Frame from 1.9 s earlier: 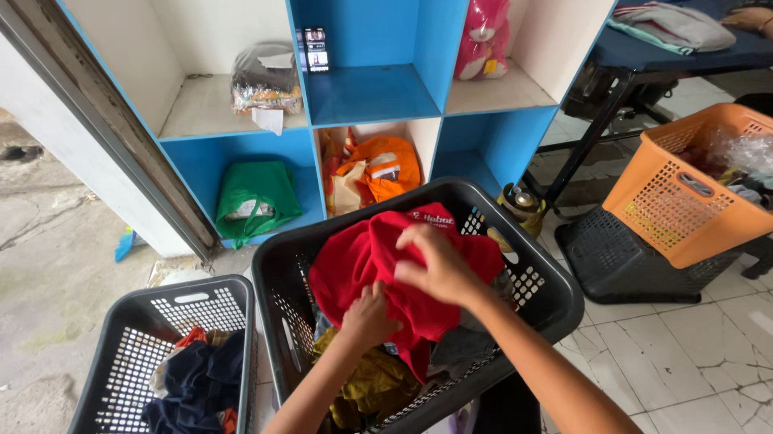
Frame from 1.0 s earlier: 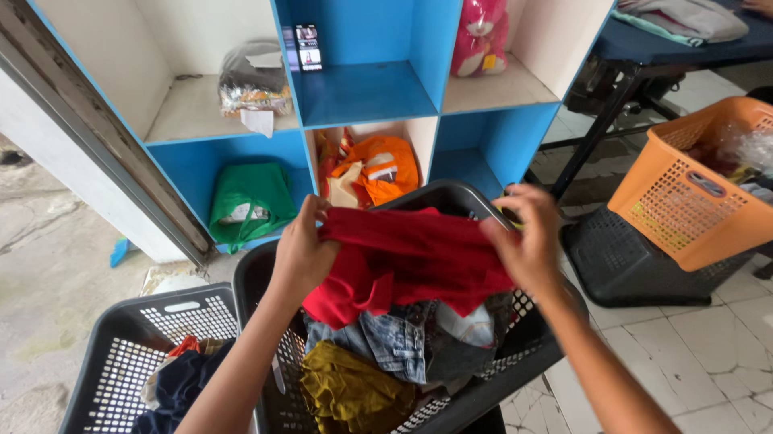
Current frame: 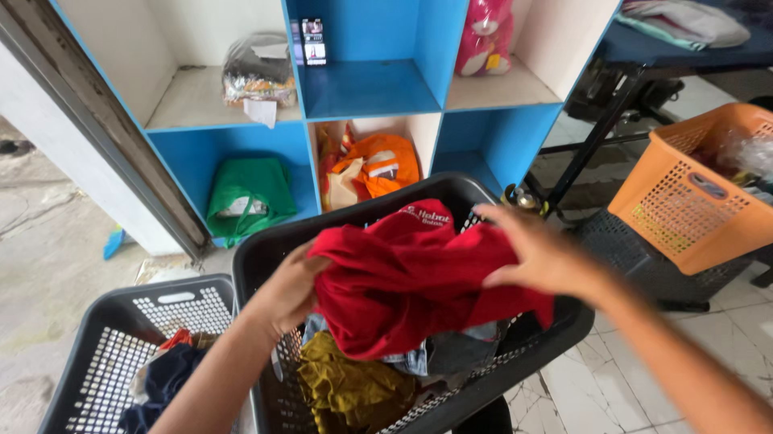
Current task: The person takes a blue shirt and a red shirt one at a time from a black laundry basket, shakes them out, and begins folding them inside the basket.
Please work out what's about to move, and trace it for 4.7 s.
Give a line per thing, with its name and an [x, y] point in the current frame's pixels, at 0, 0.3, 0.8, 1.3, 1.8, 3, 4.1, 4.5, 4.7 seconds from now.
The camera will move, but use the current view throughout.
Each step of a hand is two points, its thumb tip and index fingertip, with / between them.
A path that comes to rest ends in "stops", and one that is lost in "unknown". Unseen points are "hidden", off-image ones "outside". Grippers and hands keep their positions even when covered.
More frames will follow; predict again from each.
red polo shirt: [417, 280] [416, 286] [408, 310] [372, 317] [407, 290] [385, 313] [385, 322] [395, 318] [407, 301]
left hand: [336, 257]/[351, 238] [354, 280]/[350, 248] [366, 287]/[365, 257] [306, 243]/[326, 242] [328, 238]/[297, 184] [313, 219]/[332, 217] [356, 237]/[365, 229] [383, 276]/[379, 229] [383, 301]/[382, 234]
right hand: [487, 283]/[476, 207] [396, 288]/[386, 257] [425, 277]/[416, 251] [379, 318]/[370, 263] [472, 208]/[449, 197] [405, 257]/[409, 249] [390, 289]/[374, 274] [390, 262]/[388, 260] [433, 209]/[432, 223]

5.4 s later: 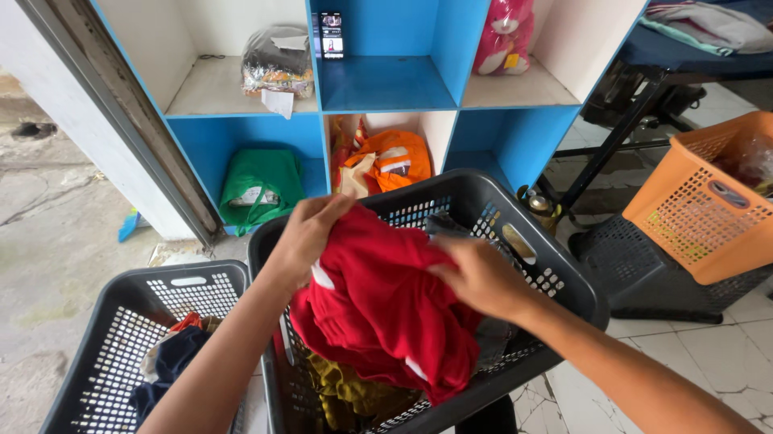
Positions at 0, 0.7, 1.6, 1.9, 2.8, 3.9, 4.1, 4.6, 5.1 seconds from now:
red polo shirt: [380, 301] [463, 248] [434, 320] [436, 320] [428, 315] [498, 226] [470, 241] [459, 265] [452, 267]
left hand: [345, 189]/[359, 201] [358, 227]/[375, 219] [376, 266]/[358, 255] [417, 276]/[397, 272] [375, 235]/[401, 251] [380, 247]/[370, 229] [364, 232]/[357, 233] [404, 224]/[387, 211] [418, 240]/[407, 236]
right hand: [424, 267]/[419, 240] [592, 115]/[611, 88] [458, 223]/[433, 229] [442, 234]/[446, 252] [461, 205]/[465, 204] outside/[633, 15] [582, 56]/[591, 74] [432, 274]/[434, 251] [406, 288]/[408, 261]

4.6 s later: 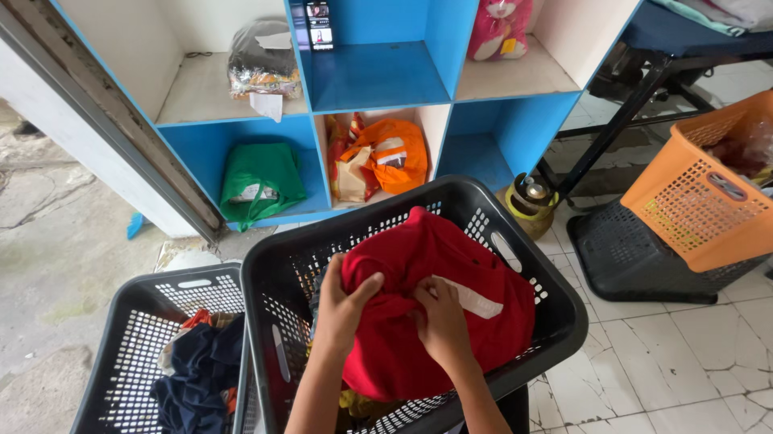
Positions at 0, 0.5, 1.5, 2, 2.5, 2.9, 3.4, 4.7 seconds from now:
red polo shirt: [432, 307] [426, 310] [417, 318] [420, 321] [413, 324] [412, 325] [436, 318] [414, 330]
left hand: [379, 275]/[363, 261] [392, 292]/[381, 287] [390, 298]/[390, 286] [360, 290]/[368, 274] [403, 301]/[388, 286] [385, 305]/[397, 288] [371, 286]/[365, 270] [378, 301]/[372, 317]
right hand: [409, 311]/[411, 289] [386, 326]/[387, 299] [417, 293]/[431, 287] [396, 319]/[399, 303] [431, 312]/[432, 308] [414, 313]/[427, 284] [547, 268]/[575, 253] [408, 330]/[417, 341]

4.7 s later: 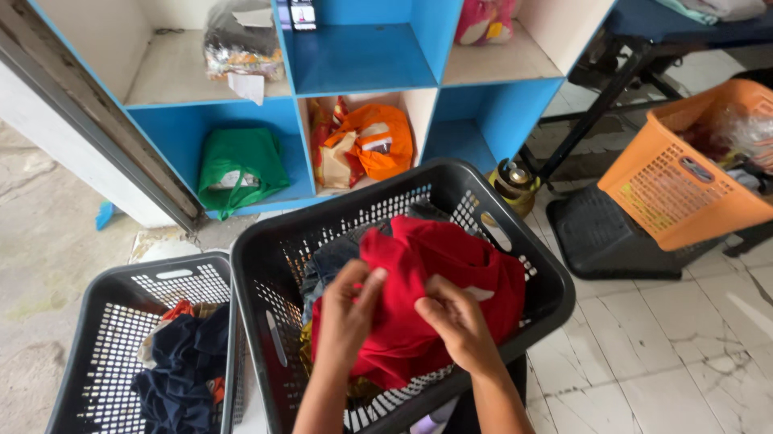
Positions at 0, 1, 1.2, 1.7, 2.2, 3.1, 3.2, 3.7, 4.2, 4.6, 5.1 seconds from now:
red polo shirt: [420, 299] [404, 307] [414, 308] [407, 308] [390, 312] [408, 319] stops
left hand: [384, 270]/[377, 287] [391, 312]/[366, 309] [400, 282]/[363, 287] [365, 272]/[371, 270] [323, 261]/[319, 266] [404, 286]/[393, 280] [409, 290]/[402, 285] [419, 299]/[410, 298] [416, 291]/[406, 288] [420, 313]/[406, 289] [404, 299]/[390, 288]
right hand: [415, 299]/[423, 310] [402, 368]/[405, 354] [408, 366]/[409, 354] [438, 290]/[463, 257] [421, 281]/[420, 265] [416, 302]/[431, 294] [421, 298]/[436, 287] [427, 295]/[435, 293] [435, 300]/[427, 299] [428, 299]/[423, 309] [422, 301]/[419, 287]

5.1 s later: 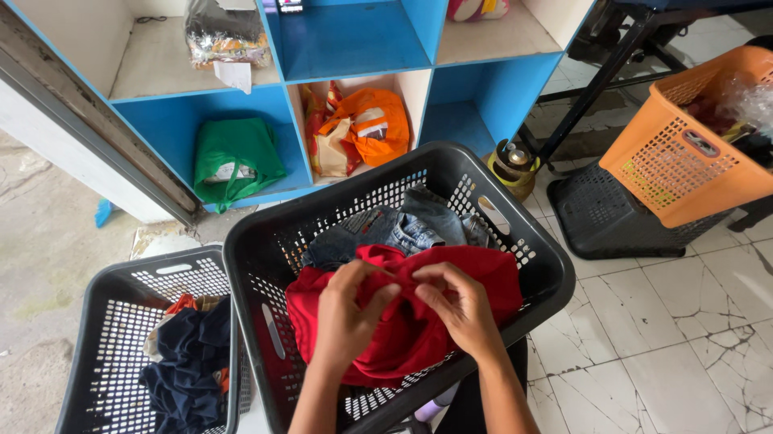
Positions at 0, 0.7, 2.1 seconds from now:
left hand: [397, 288]/[383, 277] [387, 288]/[371, 266] [408, 291]/[393, 280]
right hand: [415, 289]/[413, 275] [425, 276]/[431, 284] [415, 280]/[421, 268]

